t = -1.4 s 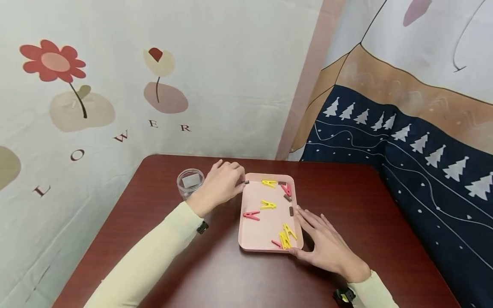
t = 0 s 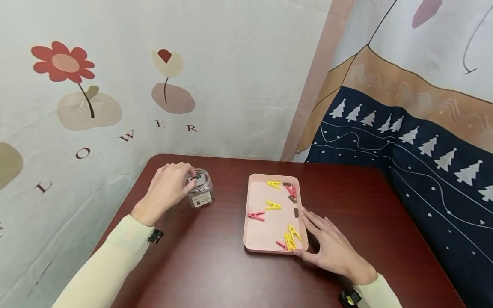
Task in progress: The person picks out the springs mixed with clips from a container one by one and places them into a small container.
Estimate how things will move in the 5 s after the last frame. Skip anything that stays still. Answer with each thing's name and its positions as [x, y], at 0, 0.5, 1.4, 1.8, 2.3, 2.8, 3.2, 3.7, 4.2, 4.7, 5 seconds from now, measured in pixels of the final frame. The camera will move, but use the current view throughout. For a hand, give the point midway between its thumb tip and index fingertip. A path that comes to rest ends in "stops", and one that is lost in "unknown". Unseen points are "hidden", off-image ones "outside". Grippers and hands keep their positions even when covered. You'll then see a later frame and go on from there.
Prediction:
left hand: [185, 178] [185, 180] [187, 179] [201, 179] [236, 190] [262, 194] [279, 196] [288, 208] [290, 211] stops

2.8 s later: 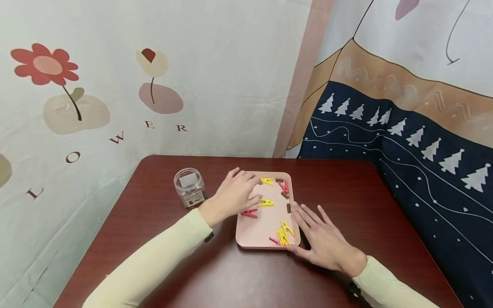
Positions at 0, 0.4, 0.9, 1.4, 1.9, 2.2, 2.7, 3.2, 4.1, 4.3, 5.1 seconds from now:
small brown spring: [289, 208] [289, 208] [289, 208] [289, 205] [289, 205] [289, 205] [285, 204] [275, 199] [262, 191] [257, 189] [221, 178]
left hand: [254, 191] [271, 192] [280, 204] [283, 208] [283, 208] [283, 208] [278, 206] [271, 201] [254, 194] [250, 192] [214, 181]

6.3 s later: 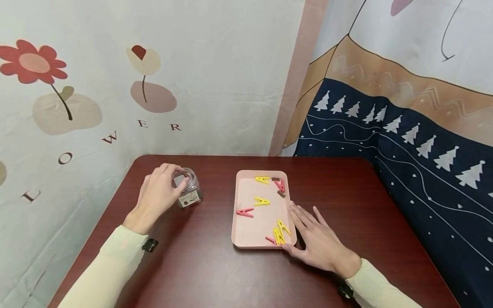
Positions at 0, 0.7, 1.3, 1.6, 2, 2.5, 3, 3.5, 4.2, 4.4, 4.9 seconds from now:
left hand: [176, 175] [178, 175] [182, 174] [189, 174] [206, 175] [231, 178] [253, 180] [267, 187] [275, 195] stops

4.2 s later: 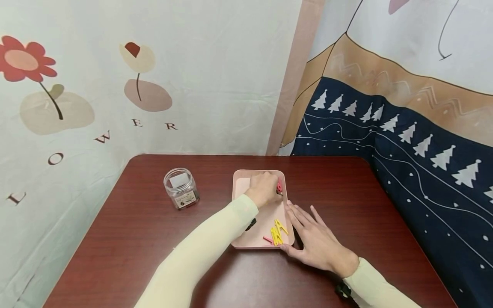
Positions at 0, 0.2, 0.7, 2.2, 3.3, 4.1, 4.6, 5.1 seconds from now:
small brown spring: [279, 192] [279, 191] [278, 191] [265, 185] [237, 183] [207, 177] [185, 176] [180, 177]
left hand: [273, 195] [273, 194] [272, 195] [259, 187] [229, 183] [199, 180] [175, 178] [170, 179]

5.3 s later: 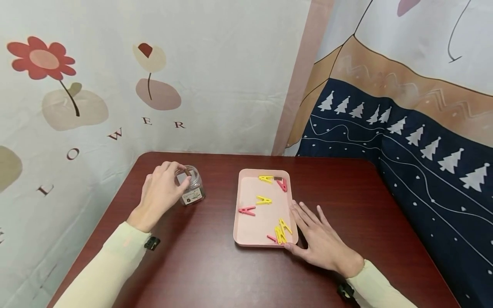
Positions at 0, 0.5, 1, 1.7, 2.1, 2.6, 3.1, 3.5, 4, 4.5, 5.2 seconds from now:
left hand: [178, 174] [179, 173] [179, 174] [188, 172] [210, 171] [237, 174] [254, 178] [266, 180] [275, 181] [268, 183] [269, 180]

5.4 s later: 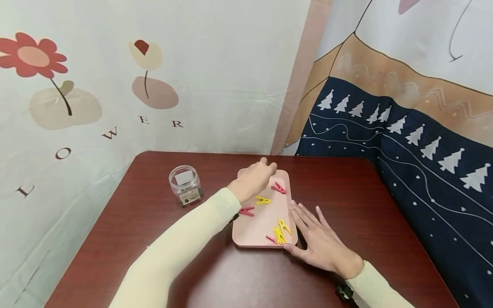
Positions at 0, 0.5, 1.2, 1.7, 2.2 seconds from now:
small brown spring: [266, 173] [260, 169] [227, 165] [200, 165] [186, 171]
left hand: [264, 179] [254, 171] [220, 166] [195, 167] [178, 172]

